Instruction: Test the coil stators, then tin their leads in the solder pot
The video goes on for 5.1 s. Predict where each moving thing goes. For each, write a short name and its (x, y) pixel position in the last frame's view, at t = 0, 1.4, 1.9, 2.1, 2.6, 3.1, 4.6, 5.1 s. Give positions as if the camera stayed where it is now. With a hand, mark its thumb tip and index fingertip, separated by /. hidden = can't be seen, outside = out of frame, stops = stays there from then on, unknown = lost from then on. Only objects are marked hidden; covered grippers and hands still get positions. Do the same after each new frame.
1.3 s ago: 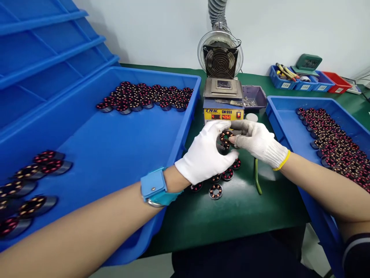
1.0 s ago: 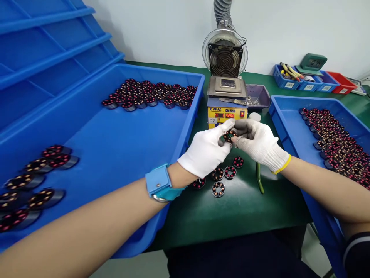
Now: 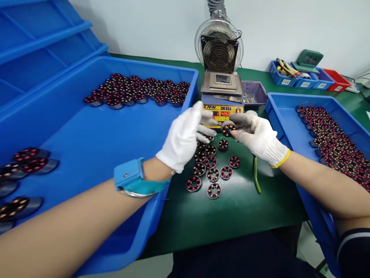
round coil stator: (228, 128) (231, 124) (240, 88) (232, 66) (224, 66) (222, 61) (229, 76) (234, 70)
left hand: (198, 99)/(213, 117) (227, 128)/(214, 143) (239, 145)/(224, 155) (239, 151)/(223, 159) (240, 153)/(228, 160) (234, 136)/(228, 136) (229, 159)/(229, 153) (230, 158)/(229, 151)
right hand: (231, 133)/(228, 119) (231, 126)/(231, 115) (242, 93)/(240, 77) (236, 74)/(233, 62) (233, 76)/(224, 65) (224, 63)/(223, 57) (229, 74)/(233, 75) (233, 69)/(237, 74)

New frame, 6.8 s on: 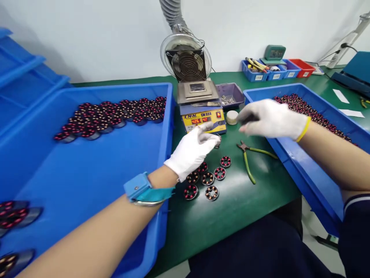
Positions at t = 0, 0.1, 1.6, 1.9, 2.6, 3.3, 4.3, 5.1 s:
round coil stator: (216, 142) (213, 140) (209, 131) (213, 133) (213, 131) (217, 125) (186, 117) (194, 87)
left hand: (219, 139)/(213, 125) (216, 133)/(211, 123) (209, 133)/(203, 127) (214, 141)/(210, 141) (217, 144)/(210, 140) (184, 114)/(190, 128) (170, 110)/(174, 125) (199, 120)/(199, 132)
right hand: (245, 126)/(243, 118) (228, 145)/(222, 128) (216, 137)/(216, 125) (216, 139)/(210, 134) (212, 130)/(213, 131) (215, 126)/(216, 125) (184, 116)/(188, 113) (192, 88)/(198, 87)

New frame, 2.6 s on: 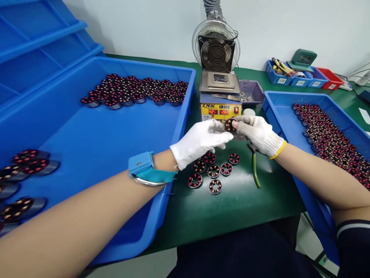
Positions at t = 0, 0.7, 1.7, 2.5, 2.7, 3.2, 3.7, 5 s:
round coil stator: (231, 125) (234, 119) (208, 105) (220, 77) (225, 62) (223, 69) (219, 61) (226, 66)
left hand: (233, 138)/(226, 134) (209, 101)/(210, 117) (195, 95)/(194, 110) (221, 110)/(217, 122) (238, 137)/(230, 146) (240, 148)/(233, 155) (238, 141)/(234, 144) (233, 168)/(242, 152)
right hand: (230, 123)/(230, 125) (234, 120)/(233, 120) (205, 104)/(209, 102) (218, 78)/(224, 78) (222, 61)/(226, 60) (224, 71)/(224, 67) (216, 61)/(222, 60) (223, 70)/(226, 70)

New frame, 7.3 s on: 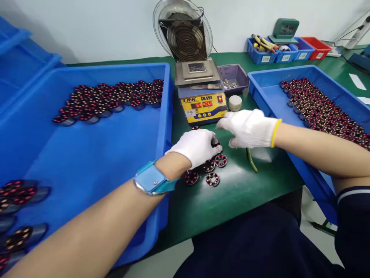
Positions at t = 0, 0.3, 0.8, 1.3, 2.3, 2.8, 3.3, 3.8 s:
round coil stator with red windings: (215, 143) (213, 127) (214, 117) (215, 124) (213, 123) (217, 117) (218, 113) (218, 112)
left hand: (222, 148)/(214, 148) (224, 133)/(215, 131) (210, 118)/(211, 104) (210, 121)/(213, 114) (219, 128)/(213, 111) (196, 114)/(192, 119) (196, 103)/(193, 120) (195, 97)/(201, 120)
right hand: (232, 145)/(219, 132) (222, 142)/(208, 112) (216, 134)/(211, 111) (219, 133)/(207, 116) (217, 125)/(208, 108) (220, 121)/(214, 101) (219, 115)/(217, 101) (219, 114)/(218, 100)

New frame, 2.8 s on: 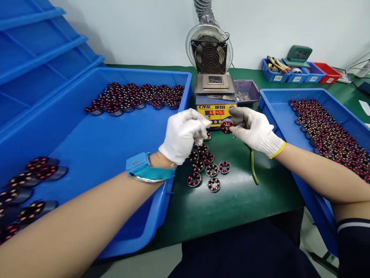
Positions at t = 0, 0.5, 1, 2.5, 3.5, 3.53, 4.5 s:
round coil stator with red windings: (227, 126) (229, 123) (229, 122) (215, 68) (214, 107) (216, 108) (223, 73)
left hand: (211, 121)/(206, 125) (212, 112)/(206, 126) (213, 108)/(214, 127) (236, 150)/(227, 159) (219, 115)/(217, 115) (220, 116)/(218, 116) (228, 175)/(226, 159)
right hand: (230, 130)/(227, 112) (230, 125)/(229, 112) (230, 123)/(230, 110) (216, 73)/(213, 62) (211, 109)/(209, 111) (212, 109)/(212, 111) (222, 72)/(224, 71)

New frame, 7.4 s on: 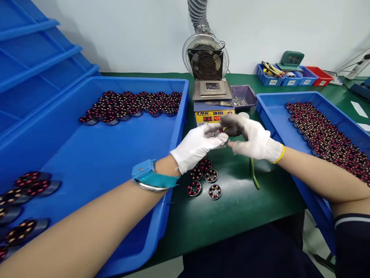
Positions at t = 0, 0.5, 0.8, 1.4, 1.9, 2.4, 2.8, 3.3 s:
left hand: (231, 136)/(227, 127) (230, 137)/(220, 124) (231, 142)/(223, 126) (229, 143)/(224, 127) (229, 147)/(228, 125) (218, 142)/(223, 135) (199, 108)/(211, 130) (198, 109)/(214, 124)
right hand: (229, 145)/(220, 119) (222, 122)/(227, 142) (227, 114)/(232, 132) (224, 129)/(234, 141) (226, 137)/(222, 132) (224, 141)/(223, 131) (228, 132)/(228, 122) (227, 136)/(223, 126)

